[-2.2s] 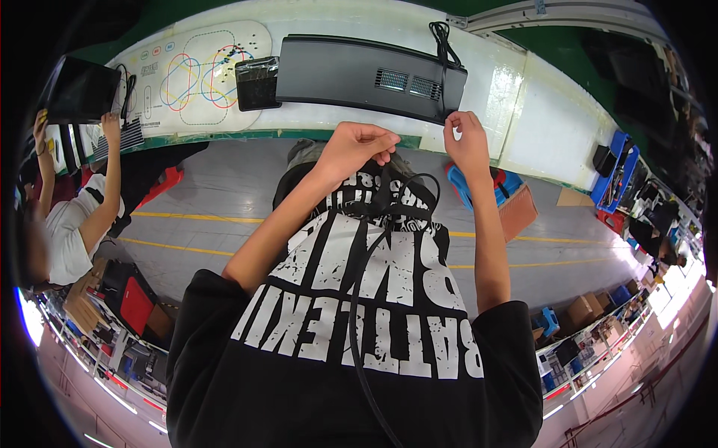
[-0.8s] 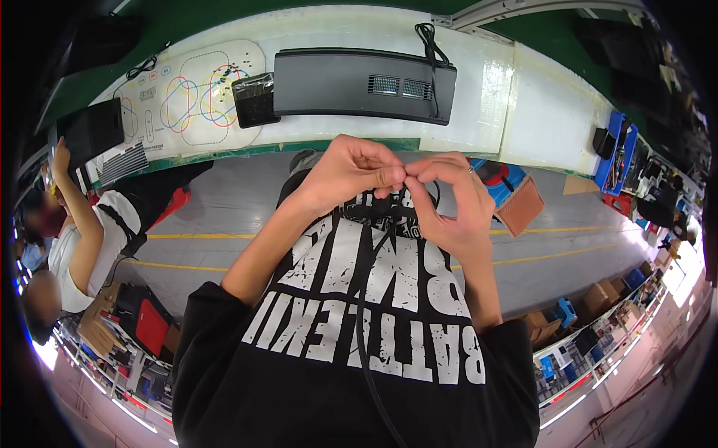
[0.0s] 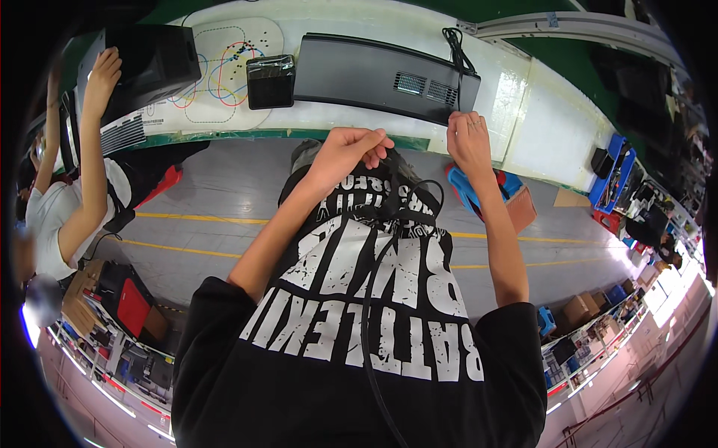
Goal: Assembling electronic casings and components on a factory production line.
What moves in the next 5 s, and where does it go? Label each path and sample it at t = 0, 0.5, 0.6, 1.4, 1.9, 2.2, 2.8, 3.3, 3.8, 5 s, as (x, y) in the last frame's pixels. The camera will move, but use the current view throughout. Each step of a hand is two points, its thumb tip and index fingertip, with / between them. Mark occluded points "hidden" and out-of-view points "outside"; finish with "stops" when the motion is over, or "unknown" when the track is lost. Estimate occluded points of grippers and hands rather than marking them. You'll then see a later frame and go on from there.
left hand: (380, 131)/(388, 148) (377, 128)/(386, 144) (377, 128)/(386, 143) (370, 123)/(380, 138) (238, 62)/(241, 59) (241, 50)/(240, 44) (336, 108)/(353, 87) (420, 186)/(421, 182) (393, 145)/(397, 153) (322, 117)/(330, 126)
right hand: (454, 125)/(456, 124) (458, 129)/(459, 126) (458, 131)/(460, 129) (454, 136)/(456, 130) (460, 142)/(458, 130) (464, 138)/(461, 143) (475, 139)/(476, 135) (435, 190)/(457, 202) (417, 148)/(437, 156) (408, 121)/(411, 124)

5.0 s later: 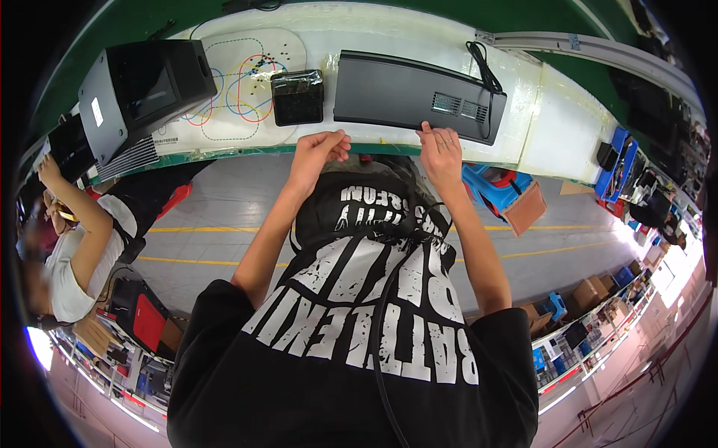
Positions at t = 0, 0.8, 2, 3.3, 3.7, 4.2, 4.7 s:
black vented appliance casing with power cord: (421, 96) (414, 97) (412, 94) outside outside outside outside
black vented appliance casing with power cord: (146, 92) (146, 92) (146, 92) (109, 114) hidden outside (426, 87)
left hand: (341, 133)/(349, 141) (320, 93)/(326, 86) (320, 86)/(312, 88) (91, 140)/(91, 116) unknown
right hand: (423, 133)/(427, 136) (435, 142)/(434, 143) (493, 82)/(475, 72) outside outside (471, 61)/(430, 50) (533, 156)/(535, 143)

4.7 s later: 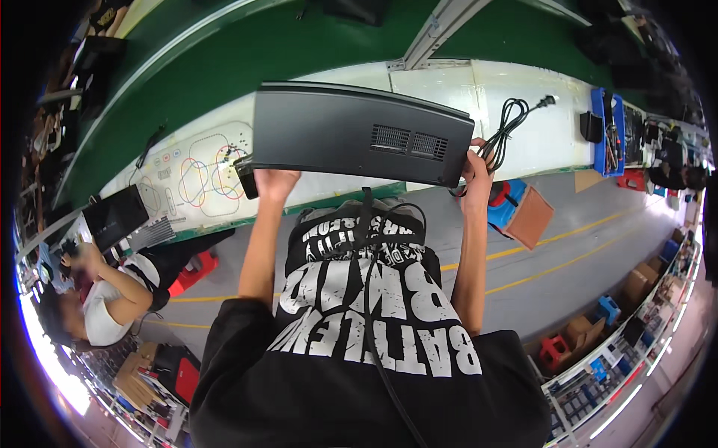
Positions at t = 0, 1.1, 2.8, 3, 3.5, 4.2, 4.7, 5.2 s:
black vented appliance casing with power cord: (361, 132) (362, 151) (333, 146) stops
small black rubber plug: hidden hidden (276, 167) (300, 171) (371, 184) hidden hidden hidden
left hand: (265, 145)/(276, 137) (239, 190)/(247, 188) (267, 171)/(275, 158) (291, 174)/(301, 163) (360, 187)/(370, 187) (351, 194)/(358, 196) (349, 186)/(356, 188) (340, 174)/(353, 175)
right hand: (470, 153)/(470, 141) (373, 95)/(407, 83) (286, 165)/(273, 155) (313, 167)/(299, 159) (379, 187)/(383, 181) (417, 154)/(417, 151) (420, 153)/(426, 145) (422, 153)/(428, 144)

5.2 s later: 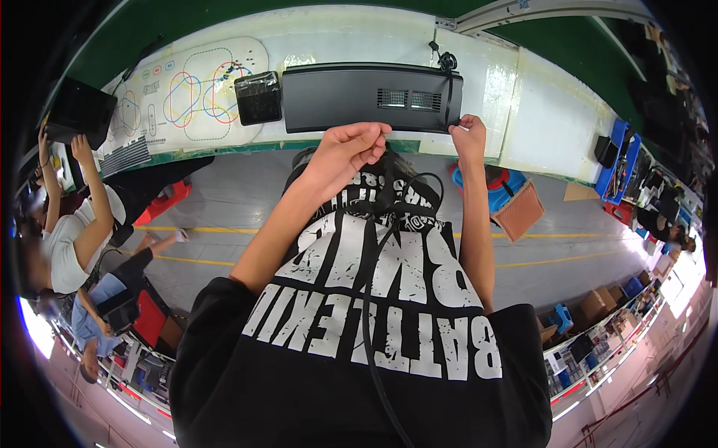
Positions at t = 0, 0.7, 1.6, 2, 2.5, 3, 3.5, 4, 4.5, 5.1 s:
left hand: (376, 129)/(389, 133) (397, 155)/(416, 153) (410, 163)/(418, 167) (403, 173)/(404, 177) (381, 162)/(380, 170) (376, 158)/(376, 166) (367, 140)/(375, 150) (365, 162)/(381, 152) (368, 180)/(372, 169) (341, 141)/(350, 143)
right hand: (451, 126)/(459, 119) (430, 172)/(447, 159) (432, 171)/(459, 167) (440, 163)/(453, 164) (451, 134)/(449, 130) (448, 137)/(449, 138) (448, 139)/(445, 130) (435, 151)/(447, 149) (382, 184)/(396, 190) (406, 130)/(410, 135)

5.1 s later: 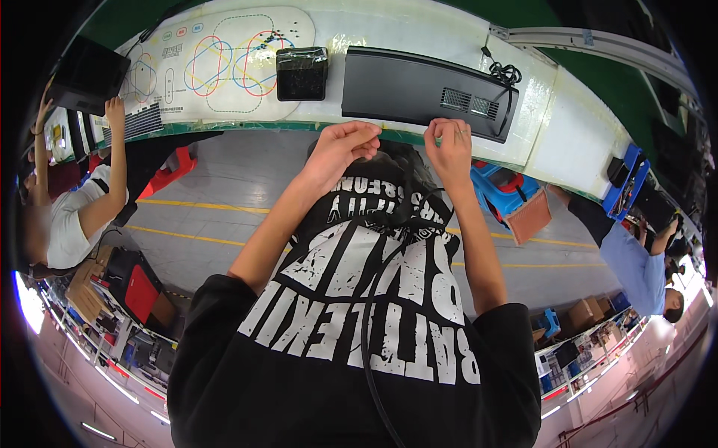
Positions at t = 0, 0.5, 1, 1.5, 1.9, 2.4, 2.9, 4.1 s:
black vented appliance casing with power cord: (430, 92) (430, 92) (430, 92) (430, 92) (429, 95) (476, 91) (471, 71) outside
left hand: (371, 129)/(380, 132) (372, 127)/(381, 131) (358, 122)/(367, 125) (332, 102)/(343, 105) (336, 110)/(331, 102) (323, 57)/(315, 58) (343, 28)/(326, 16) (284, 8)/(300, 5)
right hand: (436, 126)/(441, 132) (442, 127)/(446, 129) (445, 131)/(447, 130) (440, 138)/(438, 134) (498, 121)/(498, 109) (516, 125)/(496, 126) (510, 90)/(505, 86) unknown

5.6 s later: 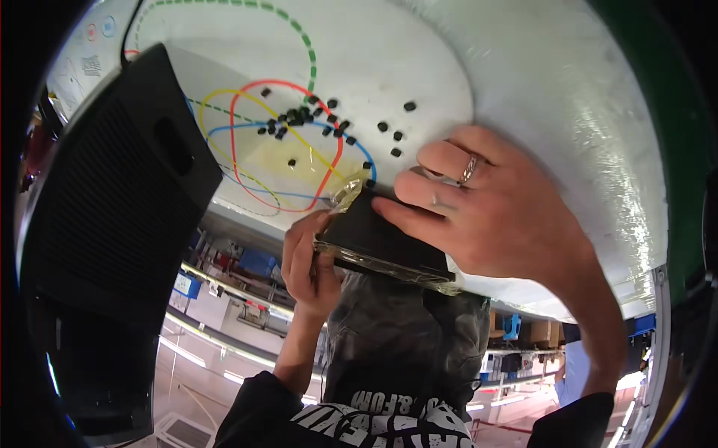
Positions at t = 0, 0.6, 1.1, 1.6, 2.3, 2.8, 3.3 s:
right hand: (439, 214)/(400, 201) (423, 184)/(419, 179) (513, 207)/(459, 192) (501, 249)/(486, 237) (482, 236)/(486, 238) (496, 252)/(493, 245) (488, 243)/(481, 233)

